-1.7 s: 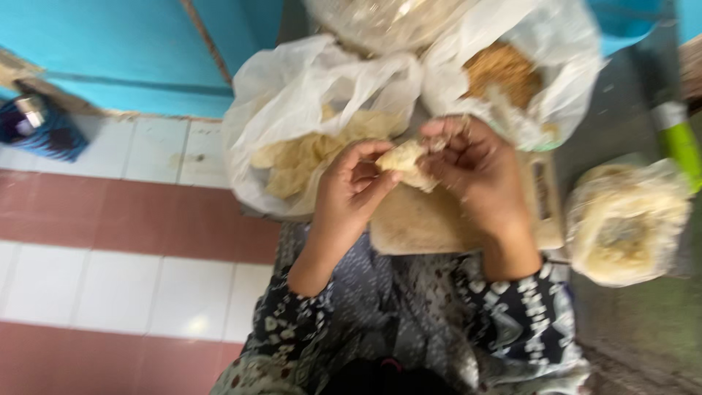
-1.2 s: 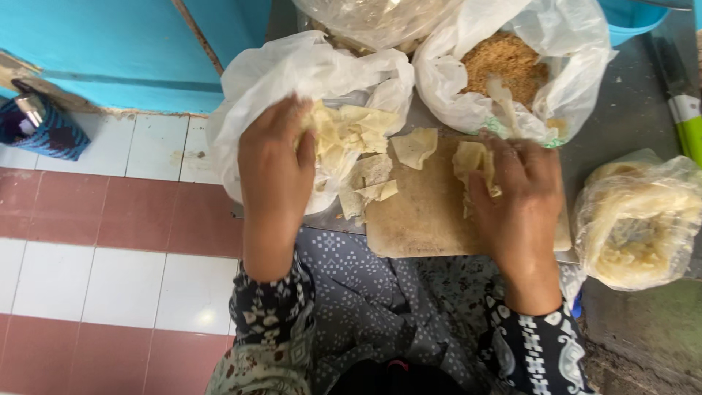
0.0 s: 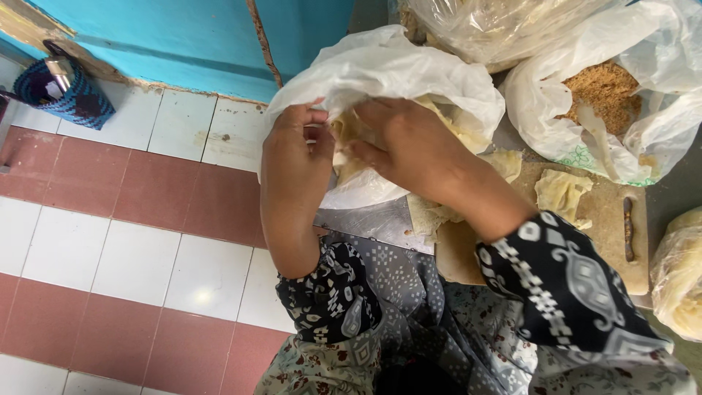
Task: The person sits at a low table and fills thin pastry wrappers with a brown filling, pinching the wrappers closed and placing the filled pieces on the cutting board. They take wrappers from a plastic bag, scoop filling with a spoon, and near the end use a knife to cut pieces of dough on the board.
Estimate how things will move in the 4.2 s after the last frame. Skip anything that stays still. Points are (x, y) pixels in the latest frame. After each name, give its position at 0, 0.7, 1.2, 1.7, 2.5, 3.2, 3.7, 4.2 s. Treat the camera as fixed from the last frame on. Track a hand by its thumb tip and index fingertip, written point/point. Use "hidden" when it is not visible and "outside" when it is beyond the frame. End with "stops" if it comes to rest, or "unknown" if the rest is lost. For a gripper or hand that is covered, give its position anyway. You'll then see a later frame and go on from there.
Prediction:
white plastic wrapper bag: (373, 88) (369, 90) (367, 108) (362, 135) stops
bunch of pastry wrappers: (351, 143) (396, 122) (433, 147) (429, 156) (438, 154) (425, 163) stops
thin triangular pastry wrapper: hidden hidden hidden hidden hidden (586, 235) (548, 282) (492, 285)
left hand: (323, 130)/(321, 108) (350, 129)/(324, 90) (318, 111)/(312, 100) (410, 146)/(405, 127) (431, 171)/(430, 116) (481, 213)/(485, 193) (490, 275)/(502, 257) (472, 281)/(480, 260)
right hand: (352, 147)/(354, 116) (407, 95)/(408, 96) (474, 133)/(460, 110) (460, 183)/(462, 148) (467, 143)/(465, 139) (642, 237)/(643, 238) (548, 287)/(559, 280) (524, 284)/(512, 262)

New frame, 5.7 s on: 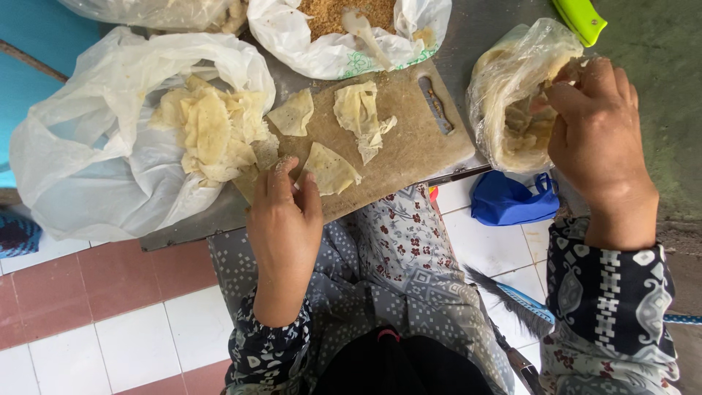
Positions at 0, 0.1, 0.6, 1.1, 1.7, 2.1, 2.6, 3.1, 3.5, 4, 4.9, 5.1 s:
thin triangular pastry wrapper: (329, 170) (329, 170) (329, 170) (321, 179) (317, 179) (317, 179) (317, 179) (317, 179) (342, 160) (327, 164) stops
white plastic spoon: (365, 35) (365, 35) (365, 35) (365, 35) (365, 35) (360, 20) (365, 5) (382, 4) (393, 2) (370, 138) (359, 170) (360, 173)
left hand: (307, 177)/(295, 164) (308, 176)/(296, 163) (309, 178)/(296, 162) (309, 188)/(295, 167) (311, 184)/(300, 177) (311, 196)/(301, 185) (307, 200)/(296, 203) (311, 196)/(302, 192) (339, 162)/(329, 146) (314, 177)/(299, 161) stops
right hand: (562, 107)/(537, 110) (553, 113)/(524, 109) (517, 126)/(489, 135) (363, 178)/(315, 150) (401, 108)/(386, 82) (390, 60)/(379, 23) outside outside outside (429, 121)/(425, 109) (391, 182)/(388, 165) (391, 190)/(387, 174)

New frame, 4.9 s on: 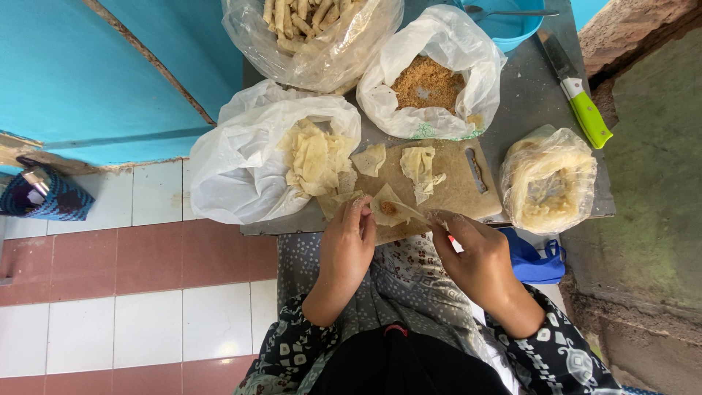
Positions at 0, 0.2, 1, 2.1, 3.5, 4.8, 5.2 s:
white plastic spoon: (415, 216) (413, 218) (440, 91) stops
left hand: (370, 216)/(367, 198) (371, 216)/(368, 198) (382, 216)/(376, 193) (383, 215)/(381, 207) (382, 211)/(377, 207) (380, 211)/(379, 202) (379, 211)/(371, 203)
right hand: (435, 229)/(436, 216) (434, 235)/(434, 222) (467, 93)/(477, 63) (394, 214)/(395, 202) (395, 209)/(402, 205) (404, 200)/(407, 195) (389, 214)/(394, 201)

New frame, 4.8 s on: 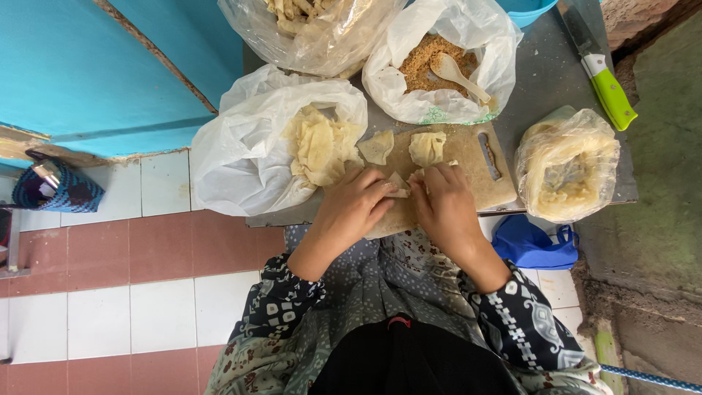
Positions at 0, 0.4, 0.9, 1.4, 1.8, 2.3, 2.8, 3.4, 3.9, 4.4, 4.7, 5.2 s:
thin triangular pastry wrapper: (398, 187) (398, 190) (387, 194) (381, 189) (383, 178) (365, 149) hidden hidden hidden hidden hidden hidden
thin triangular pastry wrapper: hidden hidden hidden hidden hidden hidden hidden hidden (300, 148) (300, 131) (292, 130) (349, 159)
left hand: (388, 199)/(387, 189) (388, 199)/(379, 191) (386, 205)/(384, 170) (374, 190)/(360, 158) (337, 187)/(319, 161) (312, 202)/(292, 182) (324, 174)/(315, 157) (302, 128)/(298, 125) (277, 134)/(279, 127) (275, 133)/(282, 127) (269, 135)/(274, 129) (325, 164)/(329, 139)
right hand: (413, 188)/(416, 182) (397, 202)/(403, 189) (397, 203)/(399, 187) (401, 199)/(393, 175) (398, 198)/(390, 156) (370, 168)/(367, 120) outside (445, 215)/(447, 177) (374, 178)/(369, 147) (319, 136)/(322, 113) (325, 134)/(329, 111) (380, 163)/(380, 153)

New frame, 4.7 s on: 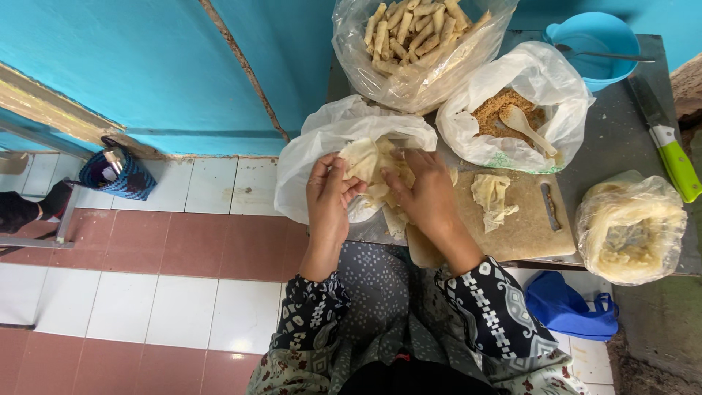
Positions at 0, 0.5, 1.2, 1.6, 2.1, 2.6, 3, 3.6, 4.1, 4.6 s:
thin triangular pastry wrapper: (359, 160) (410, 194) (453, 224) (432, 225) (443, 231) (438, 233) (449, 223) (452, 235) (450, 246) (450, 246)
left hand: (338, 161)/(343, 157) (389, 196)/(394, 174) (432, 228)/(430, 203) (427, 224)/(412, 196) (431, 235)/(418, 208) (424, 229)/(410, 196) (443, 234)/(460, 212) (437, 268)/(460, 253) (436, 230)/(435, 222) (435, 229)/(447, 215)
right hand: (392, 169)/(400, 149) (440, 203)/(441, 194) (454, 240)/(461, 216) (460, 242)/(462, 233) (459, 250)/(462, 243) (449, 247)/(461, 222) (502, 224)/(509, 212) (478, 251)/(472, 233) (646, 289)/(628, 267) (638, 282)/(605, 263)

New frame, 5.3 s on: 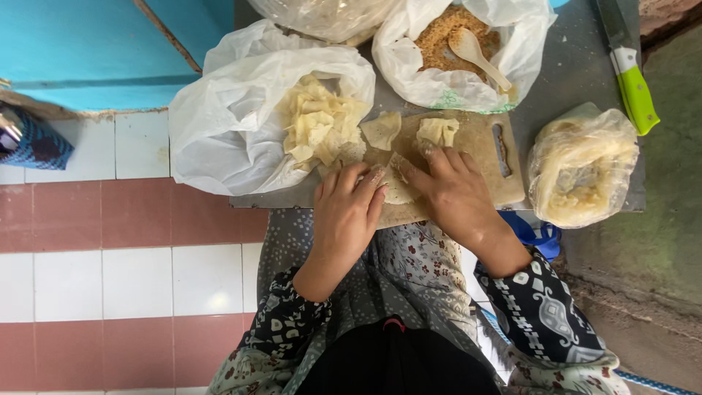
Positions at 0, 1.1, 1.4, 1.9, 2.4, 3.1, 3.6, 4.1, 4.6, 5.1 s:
white plastic spoon: (476, 56) (476, 56) (475, 57) (470, 54) (457, 61) (430, 180) (412, 196) (467, 90) (459, 75) (459, 75)
thin triangular pastry wrapper: (395, 184) (403, 181) (403, 181) (403, 181) (403, 181) (403, 181) (403, 181) (410, 176) stops
left hand: (382, 191)/(373, 173) (385, 204)/(370, 194) (387, 191)/(381, 187) (385, 190)/(378, 186) (380, 184)/(374, 165) (379, 194)/(370, 164) (385, 191)/(375, 158) (396, 185)/(391, 146) (398, 194)/(397, 180) (403, 193)/(398, 187)
right hand: (420, 193)/(400, 160) (440, 170)/(420, 146) (489, 78)/(502, 60) (493, 59)/(489, 52) (477, 61)/(474, 61) (463, 185)/(458, 178) (439, 236)/(430, 214) (492, 116)/(483, 103) (428, 184)/(436, 176) (439, 174)/(444, 154)

